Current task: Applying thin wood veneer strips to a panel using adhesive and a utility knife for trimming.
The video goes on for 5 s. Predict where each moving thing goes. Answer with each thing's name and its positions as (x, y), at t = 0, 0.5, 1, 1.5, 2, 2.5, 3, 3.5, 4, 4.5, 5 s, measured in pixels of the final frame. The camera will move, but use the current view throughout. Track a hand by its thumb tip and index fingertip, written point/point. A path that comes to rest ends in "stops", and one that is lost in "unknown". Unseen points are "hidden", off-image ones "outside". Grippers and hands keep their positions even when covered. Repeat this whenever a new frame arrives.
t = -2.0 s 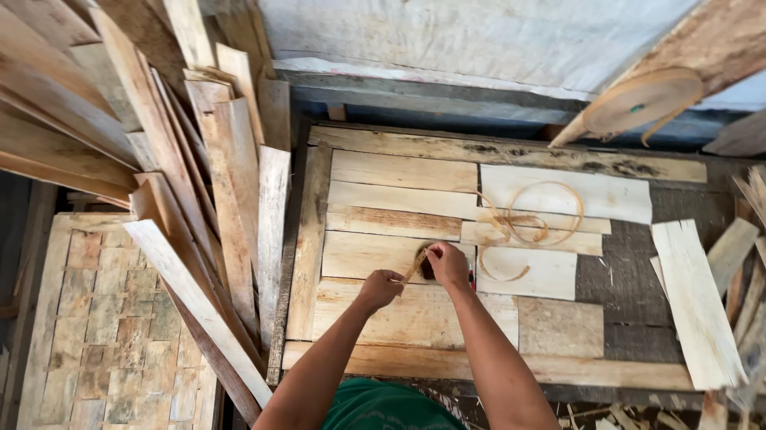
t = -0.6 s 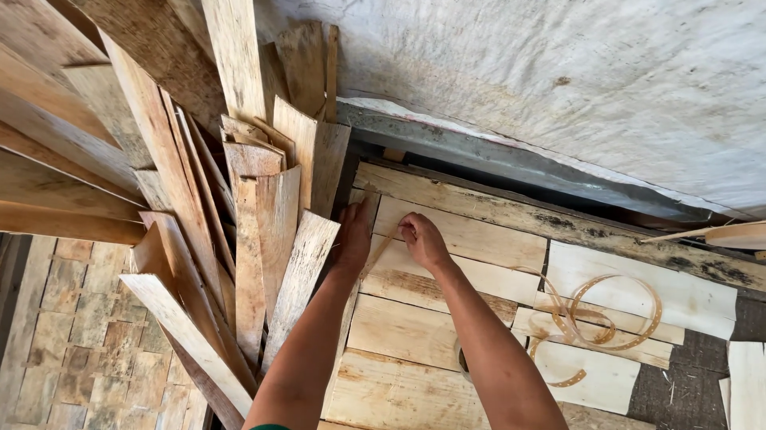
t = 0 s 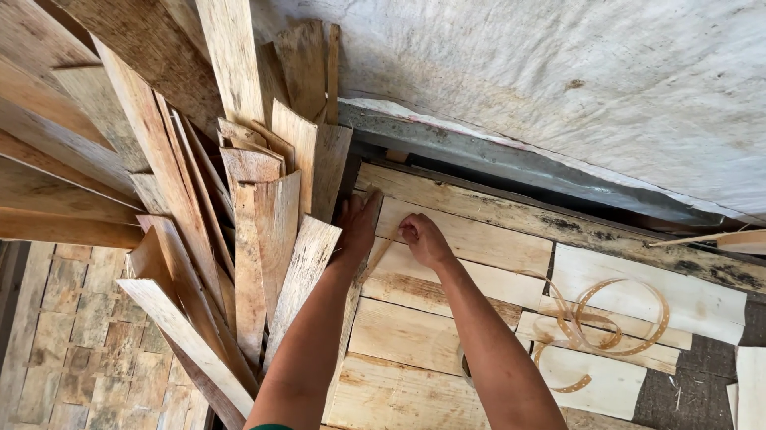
short strip of brown veneer tape: (379, 254) (391, 239) (394, 244) (388, 251) (385, 251) (384, 221) (378, 225) (379, 217) stops
left hand: (367, 215)/(378, 192) (380, 216)/(377, 207) (381, 219)/(374, 208) (379, 219)/(375, 208) (379, 220)/(374, 190) (376, 217)/(375, 188) (375, 216)/(379, 190) (377, 201)/(378, 192) (374, 192)/(375, 196) (374, 205)/(378, 189) (373, 206)/(378, 188)
right hand: (402, 231)/(402, 229) (403, 233)/(401, 230) (414, 230)/(416, 225) (408, 236)/(410, 232) (409, 228)/(409, 224) (395, 210)/(392, 206) (388, 196)/(387, 194) (387, 193)/(389, 195) (386, 193)/(388, 192) (387, 191)/(388, 191) (385, 192)/(391, 181)

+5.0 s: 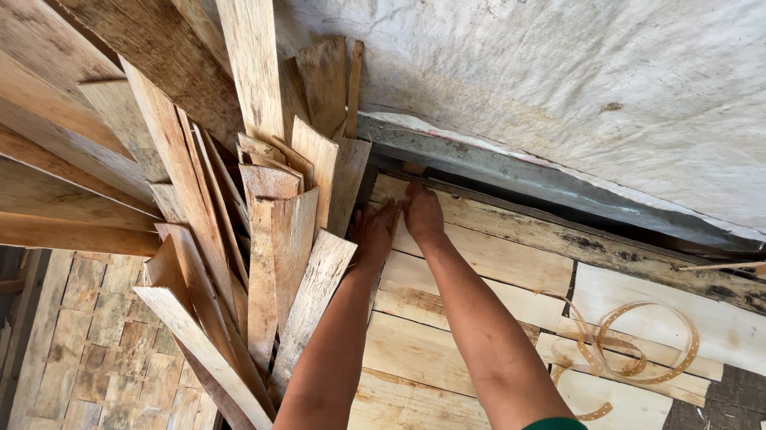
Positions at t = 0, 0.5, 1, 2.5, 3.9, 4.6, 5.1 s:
right hand: (401, 203)/(408, 192) (404, 220)/(415, 215) (401, 219)/(414, 213) (393, 207)/(414, 214) (389, 225)/(412, 209) (392, 220)/(411, 208) (391, 210)/(410, 208)

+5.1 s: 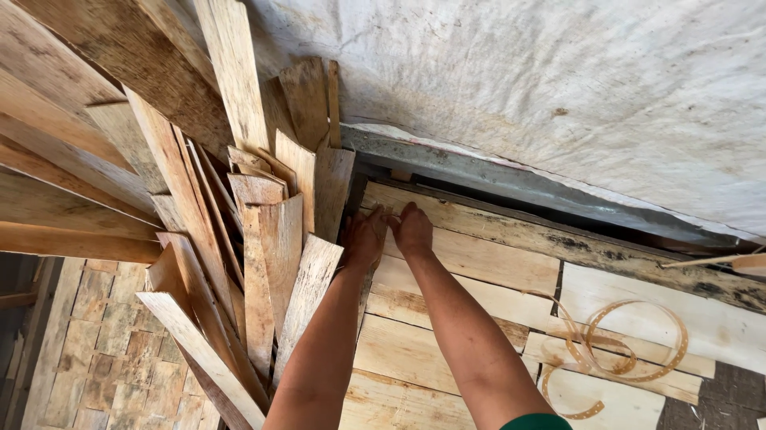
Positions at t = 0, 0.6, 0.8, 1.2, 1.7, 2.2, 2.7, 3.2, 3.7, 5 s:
left hand: (382, 227)/(381, 206) (385, 222)/(381, 207) (386, 223)/(381, 207) (379, 233)/(380, 204) (382, 241)/(380, 206) (372, 230)/(380, 206) (370, 231)/(378, 207) (369, 244)/(380, 208) stops
right hand: (385, 219)/(404, 218) (387, 215)/(406, 218) (385, 212)/(405, 220) (379, 235)/(402, 218) (386, 244)/(398, 221) (387, 258)/(398, 244) (385, 260)/(397, 243) (383, 265)/(394, 253) (383, 291)/(391, 265) (389, 283)/(390, 272)

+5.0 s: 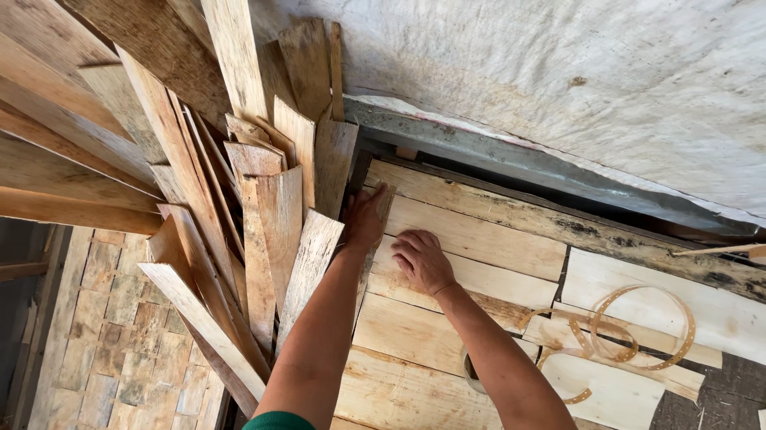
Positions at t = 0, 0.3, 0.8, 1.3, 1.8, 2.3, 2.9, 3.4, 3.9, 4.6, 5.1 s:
left hand: (372, 218)/(385, 184) (375, 223)/(386, 185) (385, 212)/(384, 184) (384, 220)/(384, 186) (382, 225)/(379, 198) (364, 247)/(375, 220) (363, 249)/(378, 226) (364, 251)/(380, 226) (362, 259)/(380, 230) (375, 259)/(379, 228) (383, 253)/(381, 227)

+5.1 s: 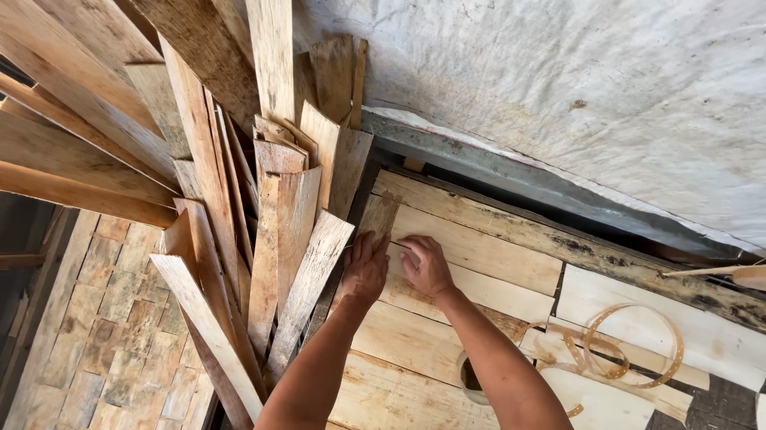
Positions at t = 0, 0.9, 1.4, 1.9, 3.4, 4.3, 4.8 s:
left hand: (387, 258)/(387, 233) (388, 258)/(386, 232) (386, 257)/(386, 233) (387, 257)/(385, 232) (408, 365)/(410, 340) (382, 295)/(377, 271) (384, 262)/(383, 235)
right hand: (401, 254)/(400, 240) (386, 215)/(415, 220) (390, 194)/(412, 227) (400, 209)/(408, 224) (457, 392)/(481, 374) (458, 342)/(467, 330) (402, 279)/(407, 260)

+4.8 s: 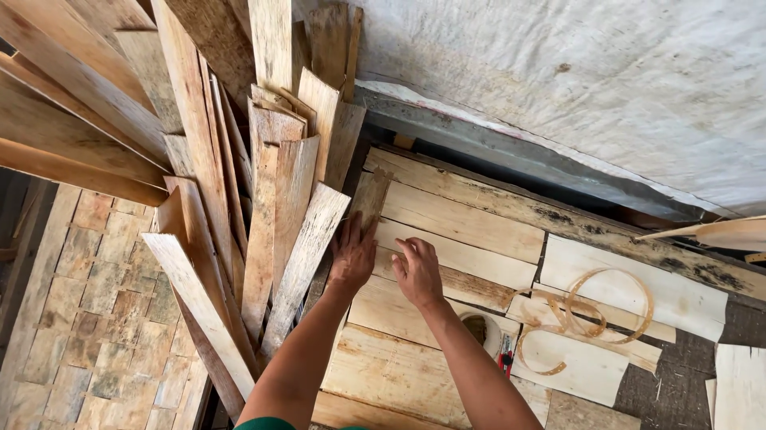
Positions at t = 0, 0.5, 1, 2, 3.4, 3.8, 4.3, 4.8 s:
left hand: (375, 243)/(373, 217) (376, 242)/(375, 217) (377, 242)/(375, 217) (377, 241)/(373, 216) (378, 256)/(375, 234) stops
right hand: (394, 257)/(397, 240) (382, 246)/(384, 219) (379, 246)/(383, 218) (391, 242)/(397, 218) (379, 215)/(390, 217) (371, 221)/(392, 217) (389, 205)/(386, 215) (369, 231)/(393, 217)

